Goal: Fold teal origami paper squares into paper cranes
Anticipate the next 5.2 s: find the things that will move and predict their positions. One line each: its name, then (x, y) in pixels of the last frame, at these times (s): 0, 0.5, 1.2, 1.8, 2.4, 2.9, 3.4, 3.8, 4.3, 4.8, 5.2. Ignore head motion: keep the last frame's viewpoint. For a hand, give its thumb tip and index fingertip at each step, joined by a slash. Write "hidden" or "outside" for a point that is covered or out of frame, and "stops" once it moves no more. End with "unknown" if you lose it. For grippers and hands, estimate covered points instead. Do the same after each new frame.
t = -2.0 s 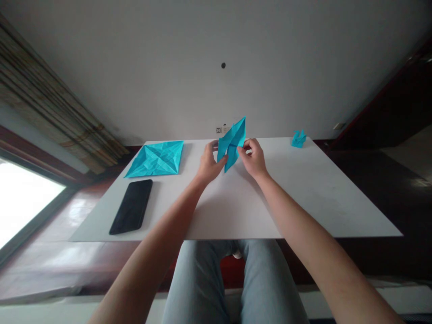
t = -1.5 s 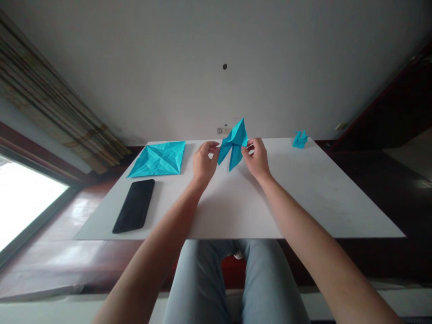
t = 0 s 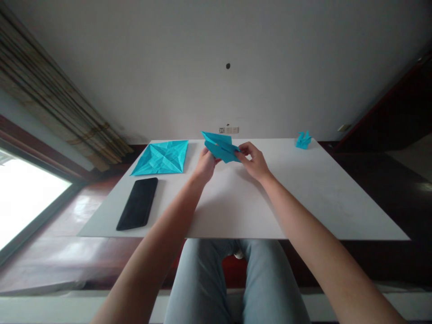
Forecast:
teal origami paper: (221, 147) (217, 145) (227, 147) (234, 147) (229, 144) (232, 156) (233, 152) (230, 147) (236, 142) stops
left hand: (220, 141)/(219, 145) (212, 137)/(213, 141) (224, 142)/(221, 144) (224, 142)/(220, 146) (212, 137)/(210, 143) (232, 154)/(228, 155) (227, 154)/(226, 152) (227, 150)/(225, 149) (236, 153)/(223, 134) (227, 149)/(224, 147) (229, 149)/(226, 146)
right hand: (235, 151)/(237, 151) (232, 154)/(238, 150) (235, 155)/(243, 141) (245, 148)/(250, 144) (246, 144)/(250, 142) (244, 150)/(240, 145) (252, 148)/(246, 144) (240, 155)/(239, 148) (241, 148)/(244, 150) (244, 144)/(245, 146) (238, 148)/(243, 141)

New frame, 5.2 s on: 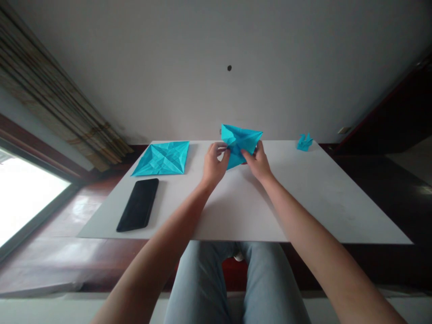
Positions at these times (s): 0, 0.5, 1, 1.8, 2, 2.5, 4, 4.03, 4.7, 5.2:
teal origami paper: (239, 143) (236, 145) (236, 145) (242, 134) (237, 136) (234, 143) (242, 147) (242, 149) (238, 151) (200, 135)
left hand: (231, 150)/(227, 148) (227, 144)/(220, 142) (224, 142)/(218, 143) (230, 148)/(225, 153) (224, 146)/(220, 151) (225, 147)/(224, 150) (217, 146)/(207, 141) (219, 147)/(209, 141) (214, 137)/(206, 155) (174, 130)/(177, 142)
right hand: (240, 150)/(245, 143) (237, 151)/(243, 152) (232, 155)/(238, 149) (243, 146)/(249, 149) (243, 146)/(246, 150) (239, 153)/(245, 145) (261, 137)/(259, 144) (260, 137)/(259, 144) (267, 134)/(268, 150) (257, 139)/(257, 147)

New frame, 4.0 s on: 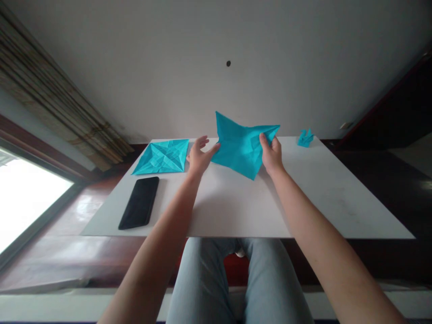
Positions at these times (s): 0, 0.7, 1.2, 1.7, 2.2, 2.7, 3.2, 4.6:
teal origami paper: (242, 146) (238, 148) (199, 133) (169, 153) stops
teal origami paper crane: (305, 140) (305, 140) (305, 140) (305, 140) (305, 140) (305, 140) (264, 135) (243, 144)
left hand: (219, 144)/(208, 139) (214, 133)/(206, 152) (173, 127)/(176, 139) (151, 146)/(142, 149) (236, 153)/(232, 150) (243, 160)/(243, 162) (242, 151)/(237, 152) (237, 147)/(231, 149)
right hand: (260, 133)/(259, 140) (268, 130)/(268, 146) (257, 135)/(257, 143) (244, 147)/(248, 151) (251, 152)/(253, 151) (298, 148)/(298, 147) (264, 138)/(260, 137) (241, 146)/(242, 151)

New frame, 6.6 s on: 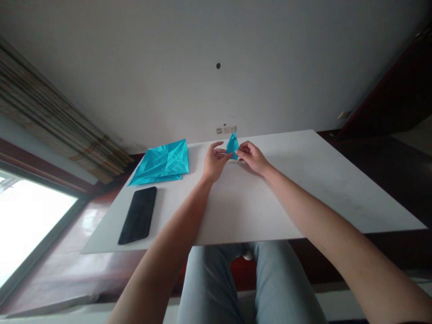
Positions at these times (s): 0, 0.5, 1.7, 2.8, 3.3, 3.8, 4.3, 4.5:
left hand: (234, 153)/(225, 145) (237, 157)/(234, 153) (231, 153)/(230, 151) (231, 148)/(228, 149) (235, 151)/(229, 151) stops

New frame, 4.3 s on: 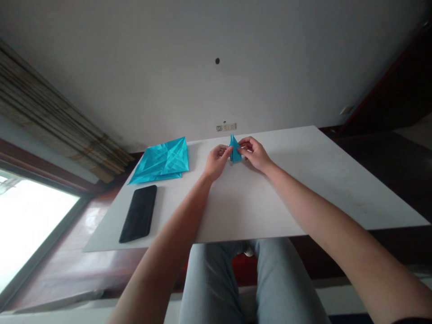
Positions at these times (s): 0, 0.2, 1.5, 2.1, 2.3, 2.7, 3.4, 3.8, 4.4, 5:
teal origami paper crane: (235, 150) (233, 150) (230, 150) (235, 145) (235, 145) (233, 141) (235, 141) (236, 141) (234, 141) (227, 136)
left hand: (234, 146)/(230, 152) (233, 145)/(228, 151) (221, 144)/(217, 148) (227, 154)/(231, 145) (230, 149)/(233, 147) (231, 144)/(228, 143) (233, 140)/(228, 140) (235, 143)/(231, 140) (234, 141)/(230, 144) (213, 132)/(212, 136)
right hand: (235, 149)/(239, 145) (234, 150)/(239, 145) (235, 149)/(240, 137) (238, 145)/(245, 139) (240, 142)/(243, 137) (236, 146)/(241, 138) (238, 141)/(243, 135) (237, 140)/(243, 137) (238, 140)/(240, 142) (240, 137)/(245, 144)

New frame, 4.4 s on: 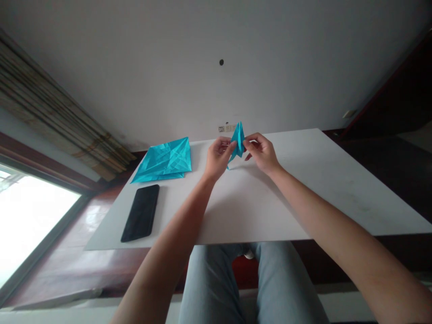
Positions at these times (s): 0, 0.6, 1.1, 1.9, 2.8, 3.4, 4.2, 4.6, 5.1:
teal origami paper crane: (238, 142) (231, 137) (232, 142) (216, 140) (235, 150) (239, 148) (238, 147) stops
left hand: (238, 142)/(234, 145) (217, 133)/(215, 137) (226, 134)/(221, 139) (205, 130)/(202, 137) (236, 141)/(229, 147) (245, 150)/(230, 147) (237, 142)/(230, 143) (240, 147)/(229, 139) (234, 140)/(228, 147)
right hand: (242, 142)/(244, 143) (243, 139)/(248, 145) (240, 143)/(240, 148) (232, 164)/(235, 166) (236, 153)/(241, 153) (241, 143)/(246, 143) stops

